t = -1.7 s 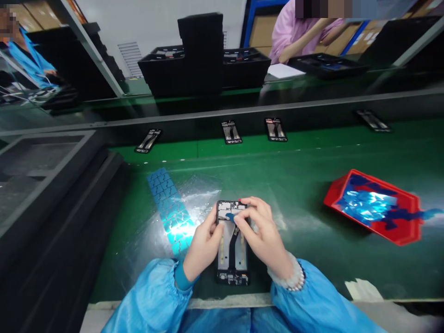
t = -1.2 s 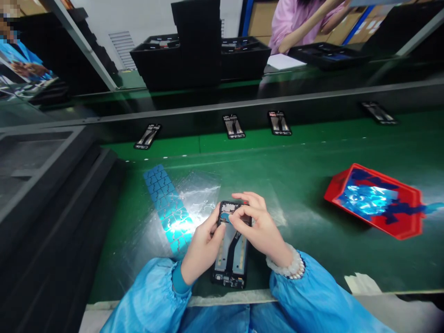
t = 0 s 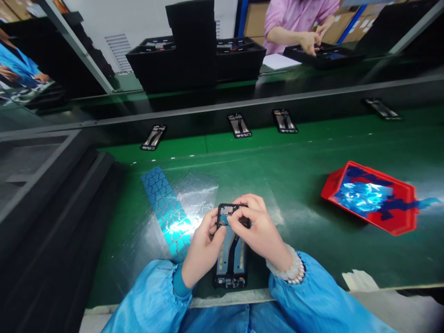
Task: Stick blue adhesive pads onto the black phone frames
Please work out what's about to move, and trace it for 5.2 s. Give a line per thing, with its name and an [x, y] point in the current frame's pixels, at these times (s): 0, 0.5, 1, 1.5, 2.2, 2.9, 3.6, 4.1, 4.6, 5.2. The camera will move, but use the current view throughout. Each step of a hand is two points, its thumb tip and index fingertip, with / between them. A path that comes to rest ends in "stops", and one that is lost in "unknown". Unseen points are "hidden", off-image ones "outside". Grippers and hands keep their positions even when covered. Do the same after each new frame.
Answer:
black phone frame: [231, 246] [233, 248] [232, 249] [233, 245] [232, 246] [237, 247] [231, 243] [234, 244] [230, 245] [235, 255]
small blue adhesive pad: [224, 219] [224, 223] [223, 224] [220, 224] [222, 224] [227, 222] [277, 210] hidden hidden hidden
left hand: [226, 225]/[226, 208] [222, 220]/[224, 214] [222, 220]/[224, 213] [221, 222]/[219, 213] [219, 223]/[221, 212] [228, 233]/[218, 203] [223, 227]/[218, 203] [225, 227]/[224, 207] [224, 227]/[221, 205] [230, 233]/[229, 210]
right hand: [231, 216]/[234, 226] [232, 220]/[232, 228] [230, 221]/[229, 229] [229, 224]/[231, 226] [228, 221]/[236, 211] [232, 222]/[226, 220] [292, 207]/[288, 209] [331, 201]/[324, 193] [240, 237]/[226, 220] [240, 229]/[225, 229]

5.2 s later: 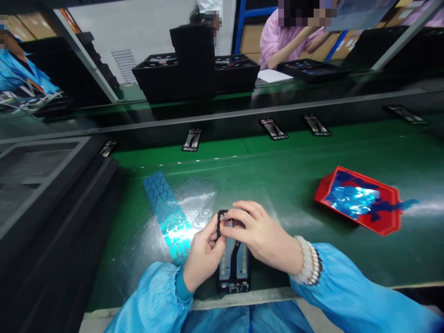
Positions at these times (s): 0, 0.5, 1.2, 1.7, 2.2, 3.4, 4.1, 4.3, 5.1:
black phone frame: [233, 252] [231, 252] [231, 240] [253, 173] [267, 131] stops
black phone frame: [273, 129] [273, 129] [273, 129] [273, 129] hidden [250, 214] [250, 214] [250, 214] [225, 239]
small blue adhesive pad: hidden hidden hidden hidden hidden [180, 230] [211, 237] [211, 232] [243, 232]
left hand: [229, 234]/[227, 212] [225, 234]/[224, 211] [221, 224]/[219, 213] [210, 221]/[211, 211] [199, 216]/[203, 209] [191, 239]/[186, 213] [209, 227]/[211, 227] [207, 222]/[209, 225] [216, 221]/[214, 204]
right hand: [238, 229]/[224, 230] [241, 229]/[226, 230] [243, 240]/[241, 240] unknown

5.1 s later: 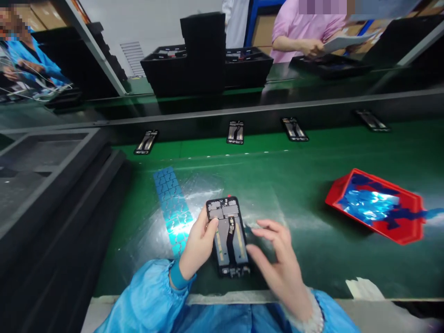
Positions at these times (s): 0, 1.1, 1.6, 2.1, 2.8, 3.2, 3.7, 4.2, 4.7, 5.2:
black phone frame: [228, 237] [229, 248] [230, 249] [230, 250] [232, 251] [234, 244] [229, 250] [226, 251] [230, 248] [229, 249]
small blue adhesive pad: [248, 231] [226, 222] stops
left hand: [220, 219]/[219, 202] [226, 229]/[223, 208] [227, 229]/[227, 210] [225, 222]/[227, 214] [225, 224]/[226, 215] [222, 224]/[222, 212] [219, 227]/[218, 208] [216, 224]/[217, 208] [227, 233]/[220, 206] [230, 235]/[223, 208]
right hand: [247, 244]/[250, 228] [232, 216]/[234, 226] [232, 217]/[234, 227] [232, 219]/[233, 228] [233, 223]/[232, 229] [232, 221]/[241, 199] [227, 222]/[236, 212] [233, 228]/[232, 203] [230, 224]/[226, 222] [232, 220]/[229, 221]

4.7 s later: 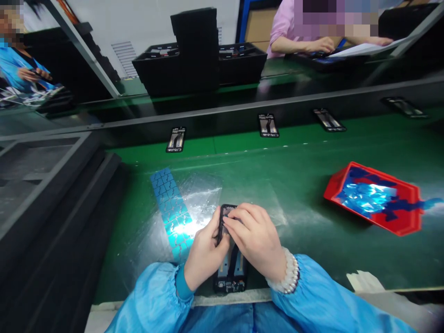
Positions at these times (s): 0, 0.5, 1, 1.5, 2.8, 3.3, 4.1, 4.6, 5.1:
black phone frame: [230, 249] [226, 250] [222, 247] [236, 256] [213, 218] [262, 113] [287, 120] stops
black phone frame: [268, 125] [268, 125] [268, 125] [268, 125] [268, 125] [268, 125] [241, 212] [249, 213] [249, 213]
left hand: [227, 233]/[220, 206] [230, 235]/[222, 208] [223, 224]/[221, 209] [221, 222]/[223, 206] [212, 216]/[203, 198] unknown
right hand: [229, 224]/[225, 222] [231, 219]/[228, 221] [401, 183]/[395, 188] [236, 232]/[227, 226] [234, 219]/[226, 205] [271, 120]/[277, 118] [248, 227]/[258, 202] [188, 220]/[187, 216] [192, 212]/[192, 216]

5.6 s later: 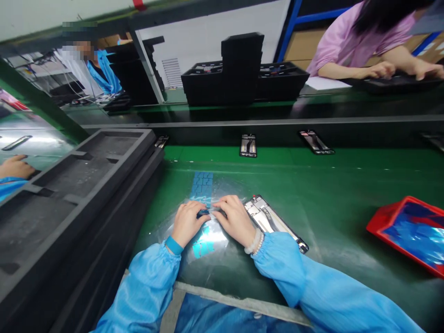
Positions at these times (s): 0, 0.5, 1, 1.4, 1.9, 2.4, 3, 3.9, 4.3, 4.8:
black phone frame: [276, 225] [276, 225] [276, 225] [276, 225] [254, 234] [257, 251] [257, 253] [260, 257] [261, 257] [256, 255]
small blue adhesive pad: [206, 213] [233, 222] [247, 221] [249, 226] [283, 223] [253, 225] [252, 227] [252, 232] [251, 231] [248, 232]
left hand: [210, 217]/[208, 211] [227, 220]/[229, 216] [244, 220]/[246, 218] [243, 222]/[243, 216] [248, 225]/[238, 203] [250, 235]/[249, 213] [252, 237]/[252, 216] [251, 228]/[251, 222] [251, 230]/[250, 223] [244, 231]/[247, 219]
right hand: [214, 212]/[212, 209] [237, 215]/[235, 222] [251, 226]/[252, 235] [257, 230]/[256, 238] [263, 249]/[275, 230] [260, 226]/[262, 235] [259, 226]/[260, 235] [261, 229]/[259, 237] [260, 232]/[264, 242] [254, 231]/[266, 214]

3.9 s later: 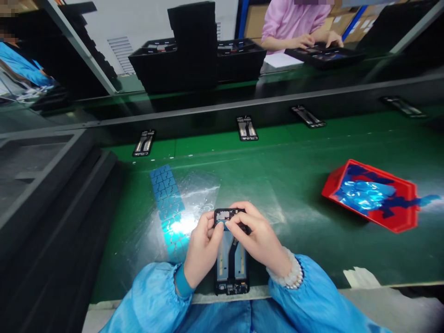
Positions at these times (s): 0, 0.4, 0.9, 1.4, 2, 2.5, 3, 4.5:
black phone frame: [232, 252] [232, 253] [227, 251] [227, 252] [222, 250] [221, 249] [221, 249] [218, 243]
left hand: [222, 222]/[222, 215] [222, 225]/[221, 216] [215, 227]/[218, 213] [226, 238]/[220, 205] [223, 232]/[218, 206] [223, 231]/[220, 209] [223, 226]/[212, 206] [217, 226]/[207, 207]
right hand: [231, 221]/[231, 230] [230, 225]/[235, 235] [225, 225]/[235, 204] [225, 220]/[233, 221] [223, 225]/[221, 224] [228, 221]/[225, 222] [411, 170]/[405, 179] [232, 240]/[221, 220]

